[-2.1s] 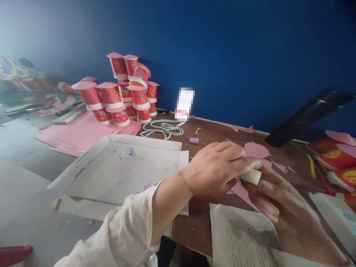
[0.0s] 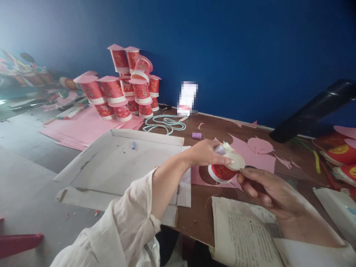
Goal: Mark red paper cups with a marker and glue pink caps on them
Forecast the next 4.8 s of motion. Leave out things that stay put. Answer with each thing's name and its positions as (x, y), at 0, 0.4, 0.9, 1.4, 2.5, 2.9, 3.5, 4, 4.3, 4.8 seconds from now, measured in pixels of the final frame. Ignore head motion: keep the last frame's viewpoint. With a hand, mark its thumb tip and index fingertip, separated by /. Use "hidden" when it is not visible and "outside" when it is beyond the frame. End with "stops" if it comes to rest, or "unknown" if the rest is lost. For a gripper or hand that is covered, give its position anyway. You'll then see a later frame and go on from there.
purple glue stick: (222, 149) (222, 149) (223, 150) (222, 150) (222, 151) (222, 151) (224, 154) (228, 156) (231, 156) (230, 153)
left hand: (235, 166)/(229, 155) (237, 167)/(230, 154) (238, 166)/(233, 153) (238, 165)/(230, 150) (239, 165)/(237, 144) (237, 164)/(237, 148) (234, 163)/(238, 151) (232, 164)/(238, 151) (231, 162)/(239, 155) (233, 163)/(238, 136)
right hand: (241, 168)/(239, 182) (243, 171)/(243, 179) (245, 170)/(247, 179) (244, 164)/(244, 174) (237, 164)/(241, 177) (237, 164)/(240, 176) (236, 163)/(240, 176) (234, 162)/(239, 173) stops

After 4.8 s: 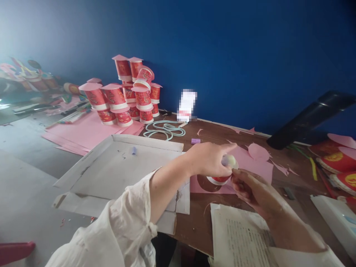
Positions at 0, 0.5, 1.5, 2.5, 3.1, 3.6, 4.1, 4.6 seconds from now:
purple glue stick: (228, 160) (212, 156) (212, 157) (215, 157) (228, 171) (228, 172) (228, 174) (220, 162)
red paper cup: (221, 177) (222, 168) (223, 165) (224, 160) stops
left hand: (231, 170)/(236, 143) (230, 178)/(228, 152) (228, 173)/(222, 154) (233, 172)/(217, 144) (225, 168)/(222, 164) (224, 173)/(223, 166) (224, 174)/(226, 166) (220, 162)/(220, 159)
right hand: (231, 168)/(235, 181) (235, 168)/(236, 181) (234, 170)/(230, 178) (231, 172)/(232, 183) (233, 173)/(231, 170) (233, 171)/(232, 170) (232, 171)/(232, 171) (243, 168)/(238, 168)

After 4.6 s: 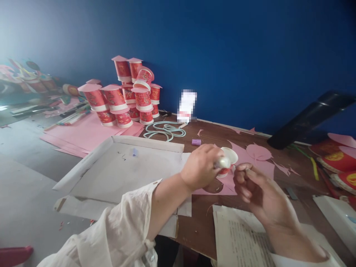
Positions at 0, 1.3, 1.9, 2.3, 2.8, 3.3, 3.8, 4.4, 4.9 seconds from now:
purple glue stick: (222, 162) (214, 156) (216, 158) (218, 161) (221, 165) (222, 166) (221, 167) (222, 170) (220, 165)
red paper cup: (227, 162) (224, 162) (226, 160) (228, 160) (230, 160) (230, 161) (230, 162) (231, 165) (229, 169)
left hand: (222, 162)/(221, 159) (234, 172)/(228, 154) (229, 171)/(230, 152) (232, 171)/(233, 150) (235, 172)/(236, 151) (232, 171)/(236, 152) (233, 172)/(236, 152) (230, 174)/(235, 155) (236, 180)/(236, 163)
right hand: (246, 168)/(240, 168) (235, 164)/(234, 162) (236, 166)/(237, 165) (241, 169)/(241, 164) (244, 171)/(250, 172) (245, 171)/(250, 172) (247, 170)/(252, 173) (245, 170)/(251, 173) (246, 169)/(245, 165)

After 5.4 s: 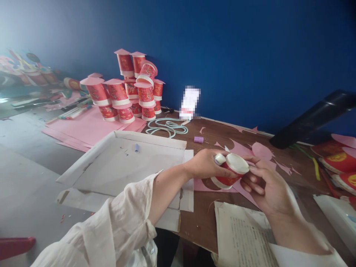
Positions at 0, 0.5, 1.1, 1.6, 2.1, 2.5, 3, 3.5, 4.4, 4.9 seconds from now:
purple glue stick: (219, 159) (218, 159) (218, 158) (216, 155) (214, 153) (213, 154) (214, 154) (213, 153) (205, 144) (203, 150)
red paper cup: (230, 172) (230, 173) (229, 174) (230, 166) (227, 158) (227, 158) (226, 158) (226, 158) (224, 160) (224, 160)
pink paper cap: (263, 151) (263, 151) (263, 151) (263, 151) (263, 151) (263, 151) (263, 151) (259, 150) (263, 136) (239, 148)
left hand: (240, 178)/(236, 160) (239, 179)/(235, 161) (237, 178)/(234, 162) (235, 174)/(235, 153) (232, 166)/(226, 146) (231, 166)/(225, 145) (231, 167)/(225, 146) (230, 166)/(224, 144) (224, 144)/(216, 138) (221, 142)/(213, 150)
right hand: (248, 166)/(244, 160) (250, 168)/(244, 160) (245, 172)/(242, 161) (261, 164)/(253, 156) (276, 160)/(281, 160) (266, 155)/(278, 155) (265, 155)/(278, 155) (275, 150)/(279, 146) (268, 149)/(273, 144) (249, 157)/(247, 153)

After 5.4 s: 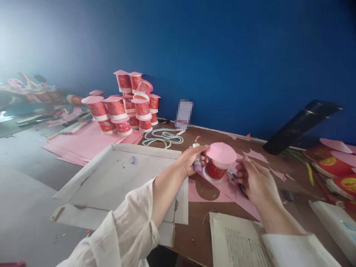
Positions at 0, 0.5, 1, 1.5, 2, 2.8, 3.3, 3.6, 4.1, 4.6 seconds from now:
purple glue stick: (197, 159) (198, 160) (199, 160) (200, 160) (191, 129) (196, 128) (197, 126) (193, 117) (200, 154) (205, 150)
pink paper cap: (221, 153) (222, 159) (222, 160) (222, 161) (223, 160) (222, 162) (222, 161) (222, 161) stops
left hand: (210, 146)/(205, 149) (214, 150)/(207, 155) (217, 149)/(209, 155) (218, 153)/(210, 156) (199, 132)/(196, 129) (196, 129)/(191, 119) (198, 127)/(193, 118) (199, 121)/(195, 117) (218, 145)/(212, 150) (214, 150)/(216, 148)
right hand: (243, 155)/(238, 161) (236, 158)/(234, 166) (230, 161)/(232, 168) (229, 161)/(231, 167) (248, 153)/(237, 163) (238, 158)/(233, 171) (237, 158)/(233, 171) (237, 156)/(232, 170) (240, 156)/(231, 160) (237, 155)/(234, 144)

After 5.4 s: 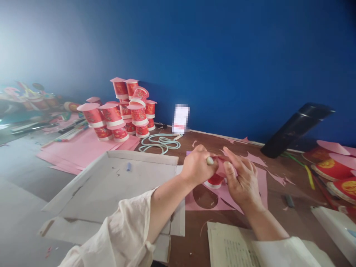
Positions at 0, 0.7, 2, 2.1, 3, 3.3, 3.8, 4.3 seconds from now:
purple glue stick: (209, 160) (207, 158) (205, 163) (204, 163) (212, 172) (213, 171) (214, 168) (214, 169)
left hand: (217, 160)/(218, 161) (216, 157)/(213, 147) (221, 168)/(208, 153) (221, 168)/(207, 153) (222, 171)/(215, 168) (222, 171)/(214, 169) (219, 169)/(213, 170) (217, 170)/(213, 171)
right hand: (226, 164)/(223, 149) (234, 166)/(234, 149) (222, 168)/(229, 156) (223, 169)/(231, 155) (222, 174)/(232, 151) (222, 174)/(233, 151) (220, 171)/(228, 149) (220, 170)/(228, 150)

